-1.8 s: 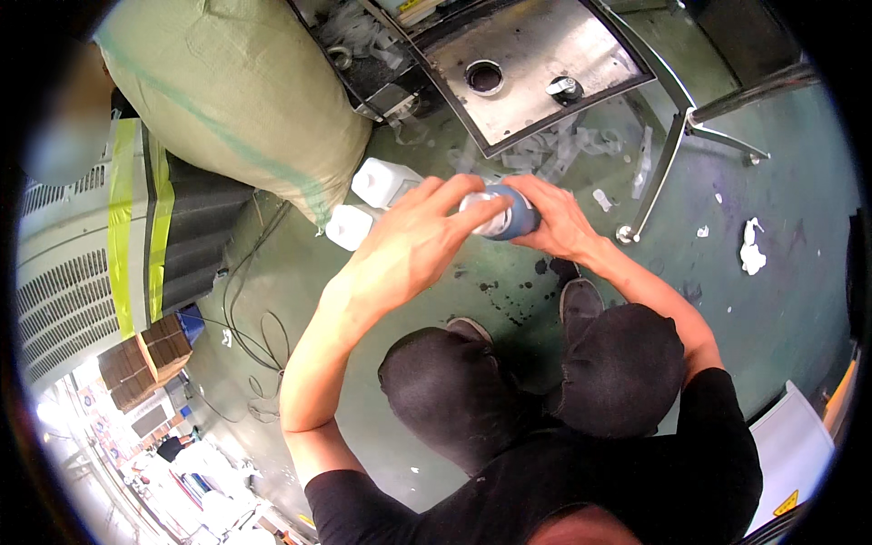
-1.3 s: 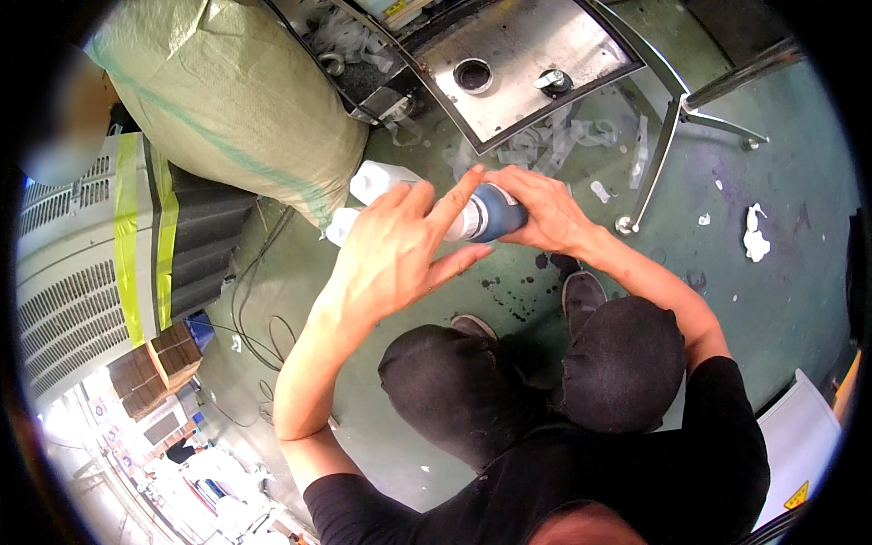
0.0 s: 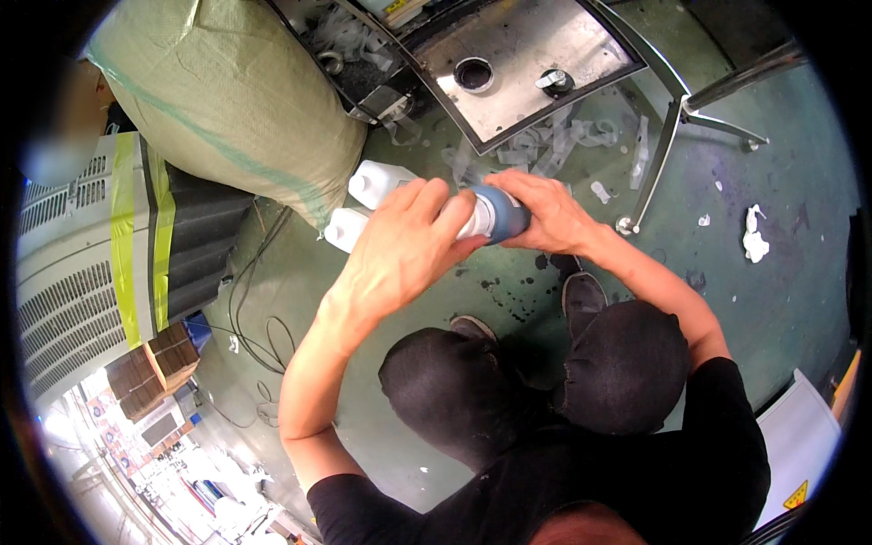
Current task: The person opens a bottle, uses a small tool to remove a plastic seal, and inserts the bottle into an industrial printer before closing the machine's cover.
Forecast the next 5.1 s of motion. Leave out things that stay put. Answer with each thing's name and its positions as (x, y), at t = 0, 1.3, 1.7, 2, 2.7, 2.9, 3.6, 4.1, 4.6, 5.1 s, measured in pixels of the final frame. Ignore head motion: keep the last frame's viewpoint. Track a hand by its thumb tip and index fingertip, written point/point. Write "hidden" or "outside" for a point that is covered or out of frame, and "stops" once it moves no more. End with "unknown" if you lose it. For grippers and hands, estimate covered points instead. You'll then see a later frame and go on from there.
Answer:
dark blue ink bottle with white cap: (495, 214) (499, 194) (529, 196) (568, 177) outside outside outside stops
white square plastic bottle: (381, 184) (381, 184) (381, 184) (381, 184) (381, 184) (381, 184) (381, 184) (388, 182) (304, 88) hidden
white square plastic bottle: (346, 229) (346, 229) (346, 229) (346, 229) (346, 229) (346, 229) (337, 227) (345, 232) (163, 229) hidden
left hand: (472, 241)/(458, 202) (490, 203)/(456, 176) (518, 237)/(493, 187) (330, 148)/(329, 144) (360, 200)/(330, 176) (329, 241)/(303, 222) (380, 252)/(324, 233) (389, 230)/(352, 224) (272, 205)/(218, 191) (206, 34)/(153, 37)
right hand: (501, 236)/(487, 181) (500, 223)/(501, 164) (534, 234)/(502, 173) (563, 214)/(557, 148) outside outside outside (407, 204)/(377, 163) (328, 126)/(302, 19) unknown

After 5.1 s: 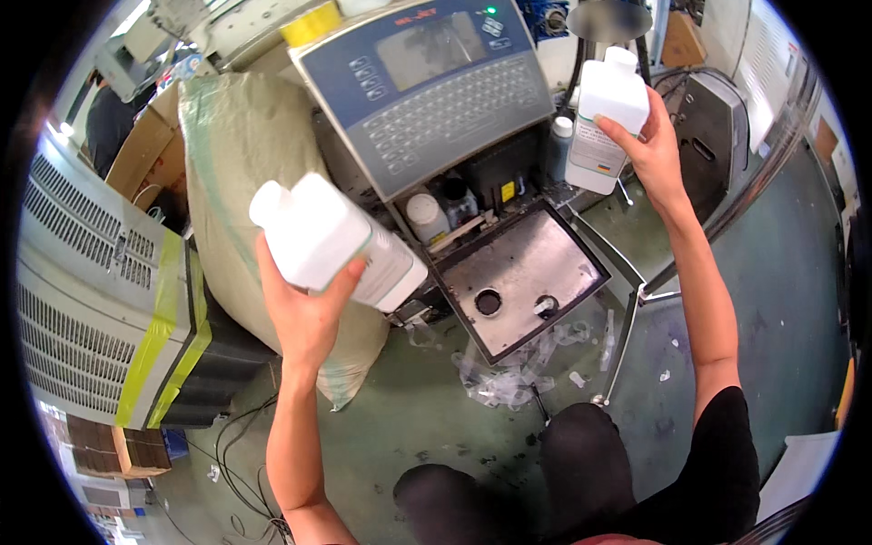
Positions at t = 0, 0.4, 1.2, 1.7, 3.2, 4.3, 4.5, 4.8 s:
white square plastic bottle: (606, 120) (593, 171) (551, 141) (551, 143) (544, 131) stops
white square plastic bottle: (337, 243) (415, 314) (401, 371) (423, 366) (558, 159) stops
round white reservoir cap with ink-stained inside: (486, 301) (486, 301) (486, 301) (486, 301) (486, 301) (476, 296) (484, 280) (464, 203)
left hand: (357, 259)/(297, 218) (390, 342)/(332, 305) (380, 399)/(316, 371) (406, 399)/(346, 365) (385, 442)/(383, 429) (480, 351)/(469, 327) (492, 301)/(470, 251) (474, 214)/(455, 185)
right hand: (599, 121)/(619, 83) (582, 169)/(610, 152) (538, 157)/(568, 137) (544, 161)/(573, 137) (543, 185)/(573, 159) (473, 308)/(470, 280) (490, 267)/(479, 255) (508, 261)/(511, 242)

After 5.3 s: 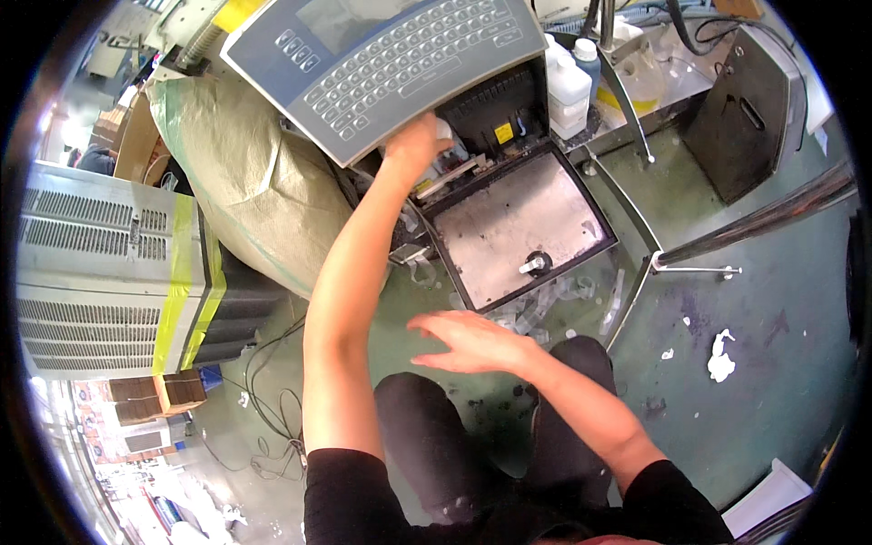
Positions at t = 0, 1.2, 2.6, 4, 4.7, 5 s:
left hand: (452, 141)/(428, 113) (455, 146)/(427, 111) (449, 146)/(416, 132) (445, 144)/(435, 119) stops
right hand: (418, 362)/(416, 327) (401, 339)/(398, 323) (402, 331)/(397, 318) (405, 322)/(401, 311) stops

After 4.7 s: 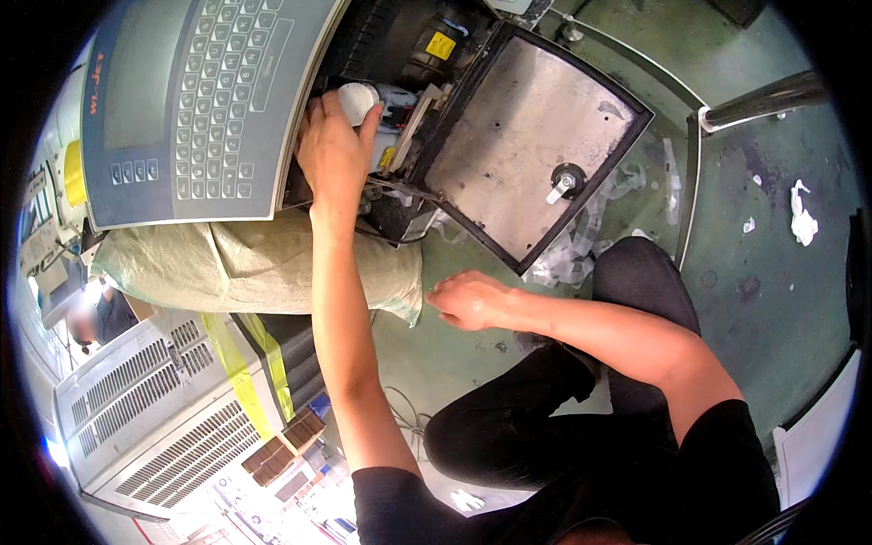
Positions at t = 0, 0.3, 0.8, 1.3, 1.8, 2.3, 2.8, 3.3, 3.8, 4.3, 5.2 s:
left hand: (374, 112)/(336, 89) (376, 110)/(339, 91) (369, 111)/(333, 92) (375, 108)/(337, 94) (386, 114)/(332, 101) (382, 106)/(338, 86) (388, 106)/(336, 107) (393, 107)/(335, 95) (383, 104)/(340, 87) (386, 94)/(334, 90) (389, 96)/(334, 107)

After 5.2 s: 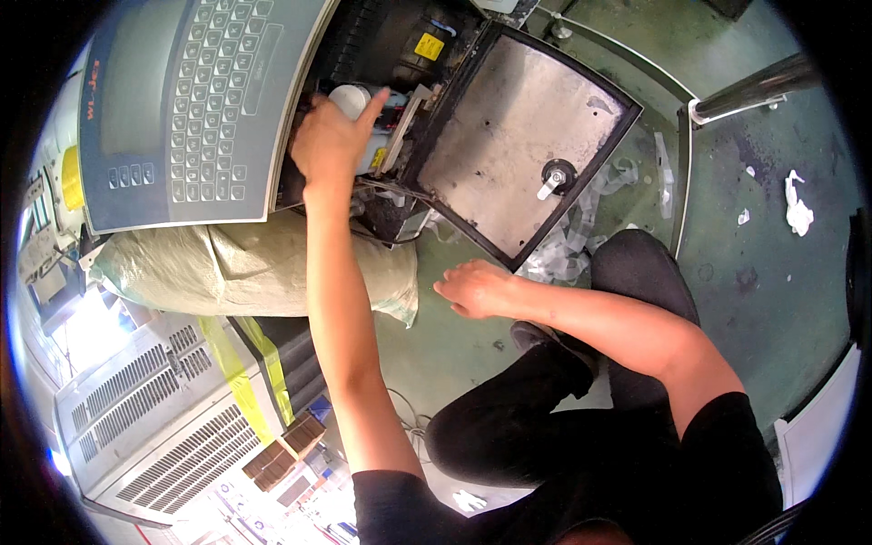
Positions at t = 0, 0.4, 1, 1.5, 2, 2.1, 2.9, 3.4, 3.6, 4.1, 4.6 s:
round white reservoir cap with ink-stained inside: (349, 104) (354, 104) (350, 106) (351, 107) (331, 116) (331, 116) hidden hidden hidden hidden hidden
hinged metal printer door with latch: (523, 142) (523, 142) (523, 142) (523, 142) (523, 142) (515, 142) (341, 139) (330, 151) (318, 183) stops
left hand: (380, 97)/(326, 110) (383, 113)/(331, 91) (376, 102)/(319, 98) (376, 104)/(325, 89) (433, 218)/(391, 189) (464, 298)/(429, 257) (512, 352)/(481, 314) (507, 348)/(476, 310) (495, 359)/(463, 320) (469, 390)/(439, 350) (466, 398)/(440, 358)
right hand: (456, 306)/(447, 288) (457, 307)/(442, 288) (455, 306)/(442, 288) (469, 295)/(476, 286) (577, 193)/(575, 198) (584, 159)/(565, 170) (369, 66)/(369, 55) (368, 48)/(368, 72) (372, 53)/(374, 71) (634, 247)/(635, 247) (614, 278)/(620, 265)

